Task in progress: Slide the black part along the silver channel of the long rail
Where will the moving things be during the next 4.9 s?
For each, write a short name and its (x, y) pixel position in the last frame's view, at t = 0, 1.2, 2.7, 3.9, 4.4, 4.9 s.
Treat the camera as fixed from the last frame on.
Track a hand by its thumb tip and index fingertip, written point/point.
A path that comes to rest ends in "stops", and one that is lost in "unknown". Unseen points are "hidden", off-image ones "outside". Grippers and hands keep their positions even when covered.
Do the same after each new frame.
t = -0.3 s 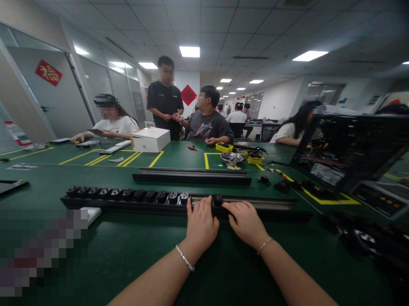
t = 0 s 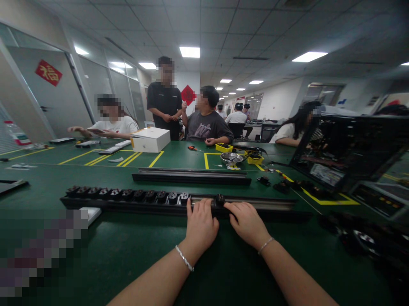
black socket module: (220, 200) (226, 200) (240, 201) (243, 201) (244, 200) (248, 200)
right hand: (232, 214)/(223, 207) (236, 214)/(228, 207) (233, 200)/(239, 194) (237, 200)/(238, 198) (239, 201)/(241, 198) (244, 201)/(245, 199)

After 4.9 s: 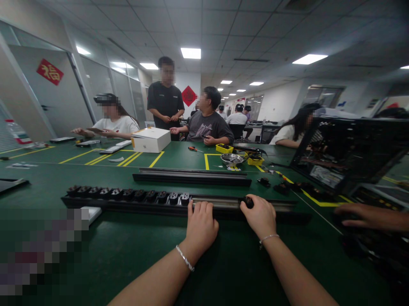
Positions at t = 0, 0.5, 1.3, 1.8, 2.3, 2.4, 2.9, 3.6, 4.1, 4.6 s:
black socket module: (249, 201) (249, 202) (255, 202) (257, 202) (258, 202) (258, 202) (259, 202) (262, 202) stops
right hand: (244, 202)/(245, 200) (243, 201)/(246, 199) (250, 201)/(252, 197) (252, 202)/(254, 197) (253, 202)/(255, 197) (253, 202)/(255, 197) (256, 202)/(256, 196) (259, 202)/(260, 195) stops

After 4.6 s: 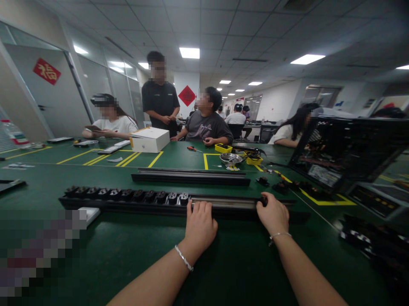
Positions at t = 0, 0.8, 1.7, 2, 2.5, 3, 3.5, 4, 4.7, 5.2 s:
black socket module: (264, 201) (266, 200) (271, 201) (272, 201) (275, 201) (276, 201) (277, 200) (281, 201) (282, 201) (284, 201)
right hand: (261, 202)/(262, 195) (262, 201)/(265, 193) (268, 202)/(270, 193) (268, 201)/(271, 193) (271, 202)/(274, 194) (271, 202)/(274, 194) (273, 202)/(276, 194) (276, 202)/(280, 195) (277, 202)/(281, 195) (279, 202)/(283, 196)

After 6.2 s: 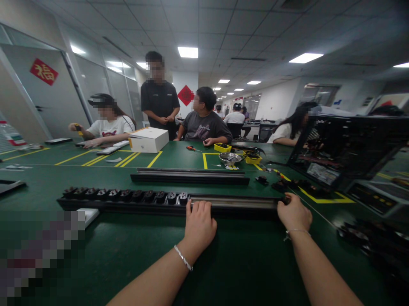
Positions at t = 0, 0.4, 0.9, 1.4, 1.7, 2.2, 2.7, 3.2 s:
black socket module: (286, 200) (288, 200) (289, 201) (292, 201) (294, 201) (297, 202) (299, 202) (304, 203)
right hand: (280, 201)/(285, 195) (281, 201)/(286, 195) (283, 201)/(288, 195) (285, 201)/(291, 196) (287, 201)/(293, 197) (287, 201)/(296, 198) (290, 201)/(298, 199) (295, 201)/(304, 200)

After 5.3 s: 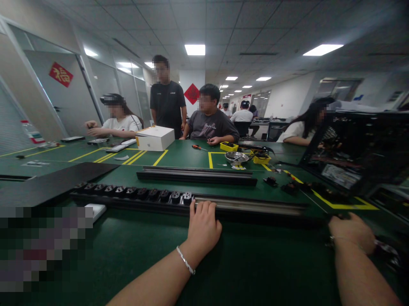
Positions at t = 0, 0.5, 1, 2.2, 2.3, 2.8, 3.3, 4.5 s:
black socket module: (339, 218) (344, 225) stops
black socket module: (187, 198) (188, 198) (189, 198) (197, 199) (197, 199) (201, 200) (202, 199) (208, 201)
left hand: (216, 219)/(218, 205) (206, 210)/(202, 193) (203, 217)/(195, 196) (205, 222)/(202, 200) (205, 222)/(202, 200) (204, 222)/(206, 202) (199, 219)/(196, 199) (202, 219)/(204, 203)
right hand: (334, 214)/(348, 212) (277, 200)/(273, 192) (246, 209)/(245, 201) (241, 212)/(243, 212) (241, 213)/(243, 211) (241, 212)/(243, 211) (241, 212)/(243, 211) (234, 216)/(230, 205)

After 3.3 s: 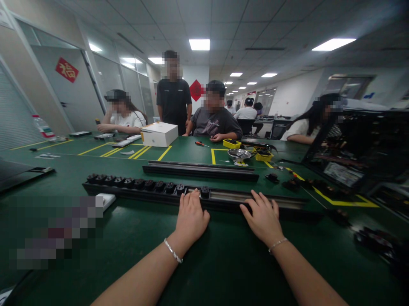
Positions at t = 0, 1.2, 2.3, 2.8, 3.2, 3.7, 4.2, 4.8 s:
black socket module: (205, 192) (211, 193) (215, 193) (219, 194) (223, 194) (230, 195) (232, 195) (236, 195)
left hand: (202, 210)/(200, 192) (205, 210)/(207, 195) stops
right hand: (242, 204)/(244, 205) (235, 208)/(232, 198) (226, 208)/(218, 199) (229, 209)/(221, 199) (229, 208)/(225, 200) (227, 198)/(233, 203) (227, 194)/(230, 190) (231, 195)/(234, 192)

